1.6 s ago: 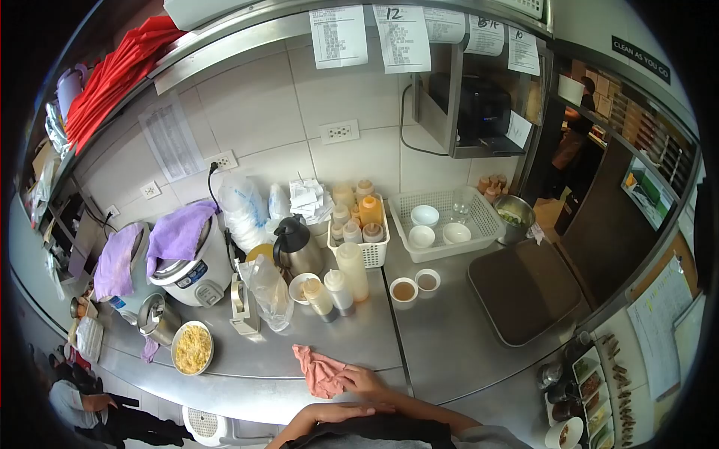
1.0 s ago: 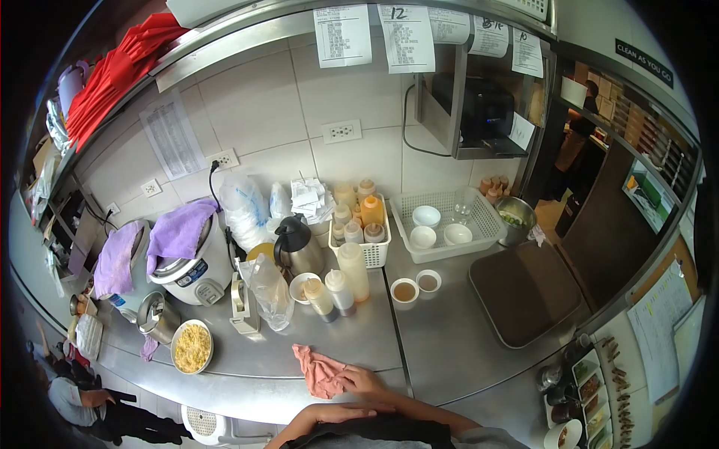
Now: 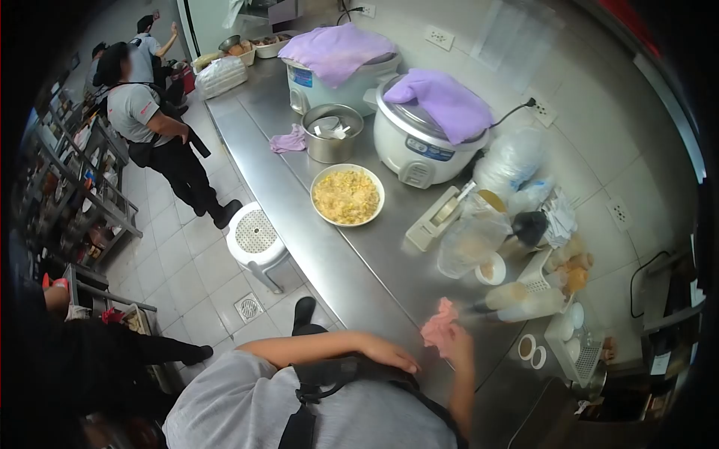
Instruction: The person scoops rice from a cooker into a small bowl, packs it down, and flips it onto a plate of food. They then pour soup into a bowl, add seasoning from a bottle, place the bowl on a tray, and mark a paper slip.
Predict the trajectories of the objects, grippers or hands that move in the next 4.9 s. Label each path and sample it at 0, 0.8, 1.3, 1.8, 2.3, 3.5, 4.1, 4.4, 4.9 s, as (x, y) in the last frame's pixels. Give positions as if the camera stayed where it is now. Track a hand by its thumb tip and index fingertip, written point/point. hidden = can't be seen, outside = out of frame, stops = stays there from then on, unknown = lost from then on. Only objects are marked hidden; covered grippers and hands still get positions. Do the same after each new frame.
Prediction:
steel rice cooker lid: (427, 114) (424, 111) (440, 244) (422, 343) stops
small purple towel: (443, 101) (442, 93) (469, 203) (446, 316) (451, 325) stops
white rice paddle: (340, 129) (340, 129) (340, 129) (340, 129) (340, 129) (338, 95) (422, 89) (462, 100) (461, 98)
small metal bowl: (324, 127) (324, 127) (324, 127) (324, 127) (324, 128) (317, 97) (318, 102) (323, 101) (318, 109)
left hand: (413, 372)/(418, 372) (280, 177)/(297, 181) (291, 124)/(300, 122) (320, 107)/(323, 107) (328, 119)/(328, 113) (314, 98)/(326, 89) (314, 98)/(321, 98) (311, 101)/(323, 95) (303, 110)/(309, 98)
right hand: (443, 329)/(446, 326) (440, 91)/(451, 81) (479, 232)/(500, 213) (435, 341)/(455, 324) (373, 138)/(380, 131) (344, 105)/(356, 106) (427, 110)/(436, 106) (472, 112)/(475, 109) (470, 109)/(469, 105)

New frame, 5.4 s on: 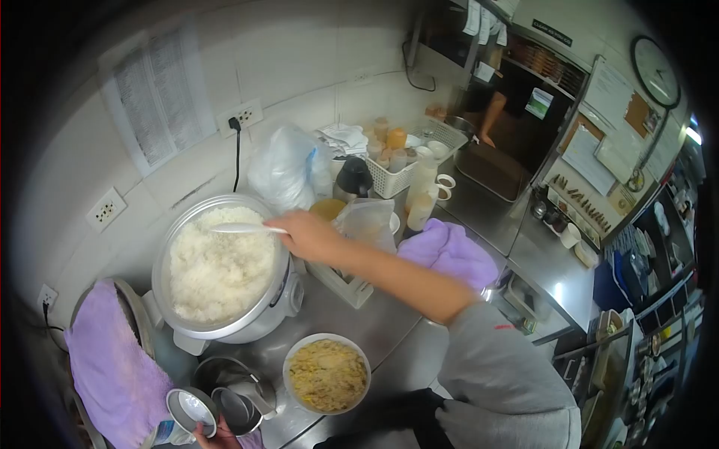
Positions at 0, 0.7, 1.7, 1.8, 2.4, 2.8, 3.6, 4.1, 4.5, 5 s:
white rice paddle: (247, 229) (387, 285) (342, 318) (344, 319) (333, 325) (297, 260) (204, 270) (219, 295) (219, 310) (240, 303)
small metal bowl: (192, 411) (193, 403) (201, 421) (195, 421) (197, 431) (207, 422) (213, 426) (210, 415) (212, 412) (198, 375)
left hand: (195, 419)/(197, 410) (203, 420)/(191, 422) (202, 429)/(191, 419) (200, 433)/(195, 415) (190, 444)/(187, 416) (181, 440)/(195, 402) (189, 447)/(195, 416) (184, 438)/(190, 408) (187, 432)/(194, 405) (171, 393)/(185, 368)
right hand: (281, 235)/(268, 225) (404, 309)/(396, 296) (369, 339)/(361, 324) (372, 340)/(363, 325) (363, 342)/(357, 324) (331, 274)/(319, 256) (232, 258)/(232, 253) (247, 286)/(248, 279) (238, 305)/(243, 299) (235, 299)/(246, 300)

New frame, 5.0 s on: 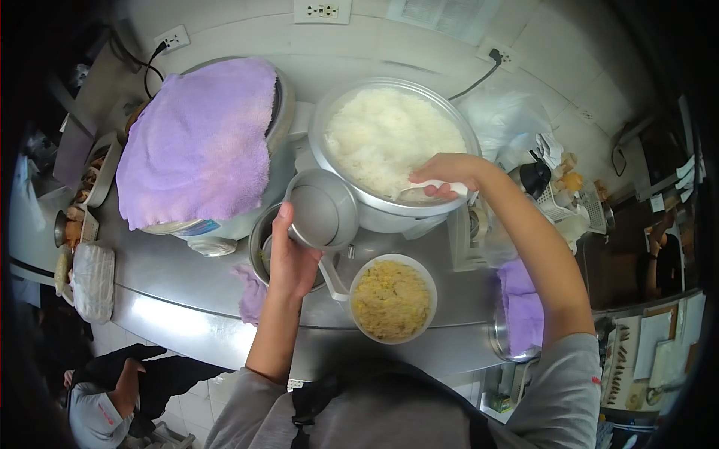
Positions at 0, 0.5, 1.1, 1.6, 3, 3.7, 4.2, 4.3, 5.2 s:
white rice paddle: (418, 186) (448, 129) (472, 128) (466, 163) (425, 185) (414, 114) (469, 91) (453, 96) (414, 123)
small metal bowl: (320, 210) (355, 121) (372, 124) (320, 187) (314, 204) (402, 124) (399, 121) (406, 127) (392, 130)
left hand: (278, 204)/(312, 193) (362, 97)/(336, 102) (342, 98)/(373, 107) (270, 174)/(318, 162) (271, 192)/(312, 179) (392, 91)/(405, 102) (379, 83)/(406, 102) (386, 84)/(412, 103) (367, 88)/(405, 112)
right hand: (411, 179)/(416, 187) (455, 125)/(456, 133) (488, 126)/(488, 127) (474, 156)/(479, 158) (422, 179)/(430, 191) (439, 171)/(432, 124) (480, 124)/(477, 97) (471, 127)/(469, 99) (454, 159)/(443, 132)

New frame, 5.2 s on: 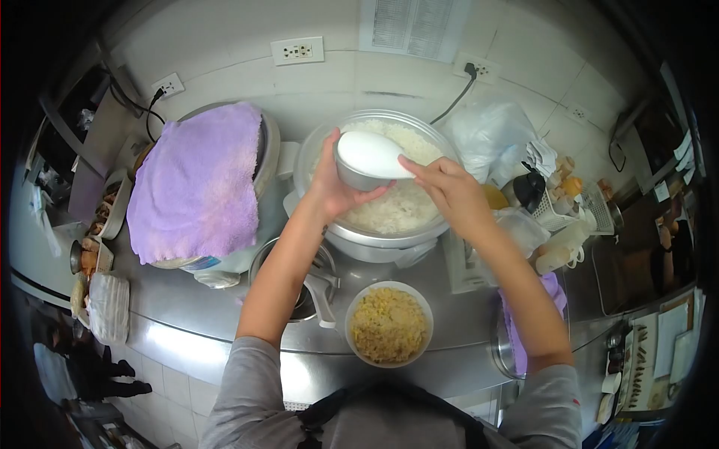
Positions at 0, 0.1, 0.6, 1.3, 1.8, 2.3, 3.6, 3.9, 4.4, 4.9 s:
white rice paddle: (377, 157) (384, 153) (391, 144) (364, 189) (504, 322) (474, 347) (478, 341) (529, 344) (608, 369) (627, 398)
small metal bowl: (365, 164) (364, 159) (363, 153) (341, 173) (461, 343) (465, 343) (470, 339) (467, 333) stops
printed paper slip: hidden hidden hidden hidden hidden hidden hidden hidden (697, 220) (681, 179)
left hand: (334, 127)/(377, 144) (335, 125)/(377, 144) (333, 131)/(365, 131) (315, 163)/(322, 149) (440, 320)/(458, 319) (447, 338)/(449, 329) (455, 346)/(456, 324) (447, 345)/(439, 323) (659, 256)/(666, 252) (673, 172)/(674, 172)
right hand: (422, 187)/(405, 162) (425, 183)/(410, 160) (411, 175)/(413, 160) (371, 247)/(378, 211) (514, 346)/(512, 329) (473, 372)/(473, 349) (481, 365)/(481, 342) (531, 358)/(536, 339) (600, 372)/(595, 382) (621, 392)/(616, 396)

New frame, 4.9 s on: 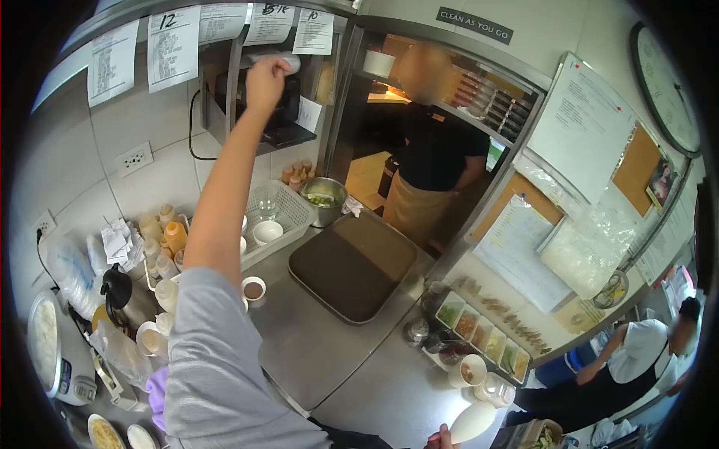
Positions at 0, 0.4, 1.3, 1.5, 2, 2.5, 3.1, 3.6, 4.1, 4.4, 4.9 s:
white rice paddle: (470, 424) (482, 338) (465, 345) (463, 356) outside hidden hidden hidden hidden hidden hidden
printed paper slip: (275, 63) (347, 212) (66, 104) (69, 93) hidden hidden hidden hidden hidden hidden hidden
printed paper slip: hidden (328, 148) (422, 330) (417, 341) outside hidden hidden hidden hidden hidden hidden
printed paper slip: hidden (326, 119) (411, 339) (398, 354) hidden hidden hidden hidden hidden hidden hidden
left hand: (280, 70)/(284, 68) (327, 213)/(336, 165) (60, 118)/(65, 97) (58, 104)/(61, 82) outside/(304, 442) unknown
right hand: (444, 426)/(433, 437) (434, 347)/(436, 336) (424, 342)/(428, 332) (422, 354)/(427, 347) outside unknown

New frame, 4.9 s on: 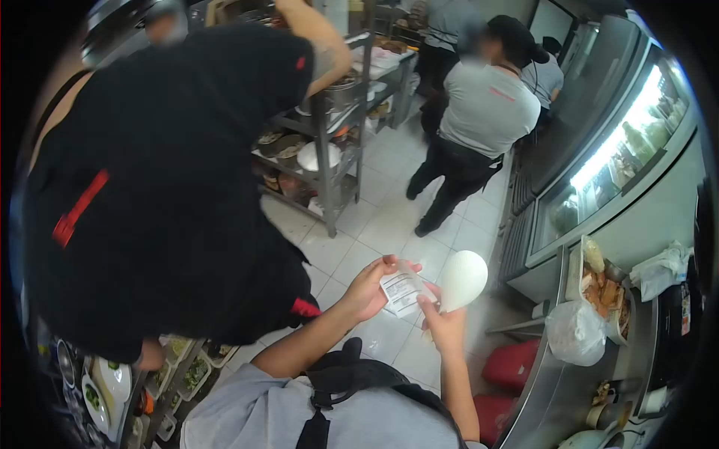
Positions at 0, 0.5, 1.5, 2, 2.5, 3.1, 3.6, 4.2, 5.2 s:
white rice paddle: (461, 284) (520, 165) outside outside outside (340, 207) (307, 421) outside hidden
printed paper slip: (406, 288) (482, 159) outside outside hidden hidden hidden hidden hidden
left hand: (392, 266)/(402, 256) (460, 136)/(451, 117) (368, 126)/(372, 125) (300, 192)/(296, 200) (334, 219)/(332, 226) (361, 252)/(352, 257) (373, 378)/(367, 384) (394, 443)/(393, 443) unknown
right hand: (420, 298)/(423, 288) (497, 164)/(495, 165) outside outside outside (345, 185)/(329, 204) (297, 409)/(297, 421) outside unknown

